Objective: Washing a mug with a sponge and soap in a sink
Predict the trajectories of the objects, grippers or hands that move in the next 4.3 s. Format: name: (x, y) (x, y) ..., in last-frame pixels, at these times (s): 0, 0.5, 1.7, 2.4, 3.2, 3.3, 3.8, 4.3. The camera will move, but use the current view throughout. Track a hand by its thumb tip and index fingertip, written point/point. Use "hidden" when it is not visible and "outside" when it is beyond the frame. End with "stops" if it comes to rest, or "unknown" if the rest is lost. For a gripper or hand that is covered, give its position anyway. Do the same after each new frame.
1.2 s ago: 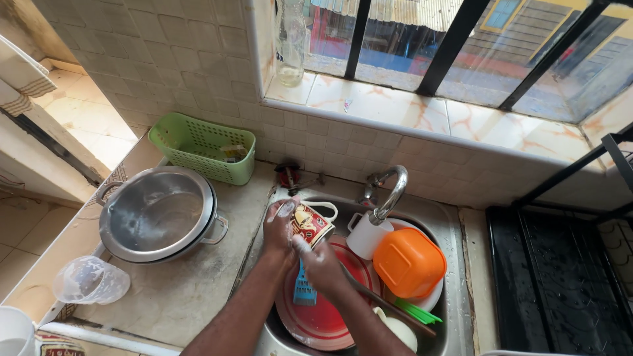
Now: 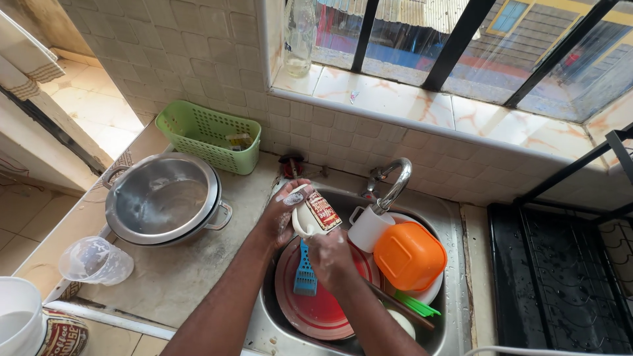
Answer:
left hand: (308, 189)/(307, 184) (314, 190)/(313, 187) (308, 186)/(306, 191) (303, 192)/(295, 187) (303, 198)/(305, 193) (302, 198)/(306, 192) (299, 200)/(303, 186) (310, 196)/(310, 195)
right hand: (303, 241)/(304, 235) (307, 246)/(312, 241) (314, 217)/(312, 213) (303, 246)/(311, 221) (303, 260)/(308, 265) (302, 252)/(311, 260) (311, 251)/(306, 216) (307, 248)/(308, 247)

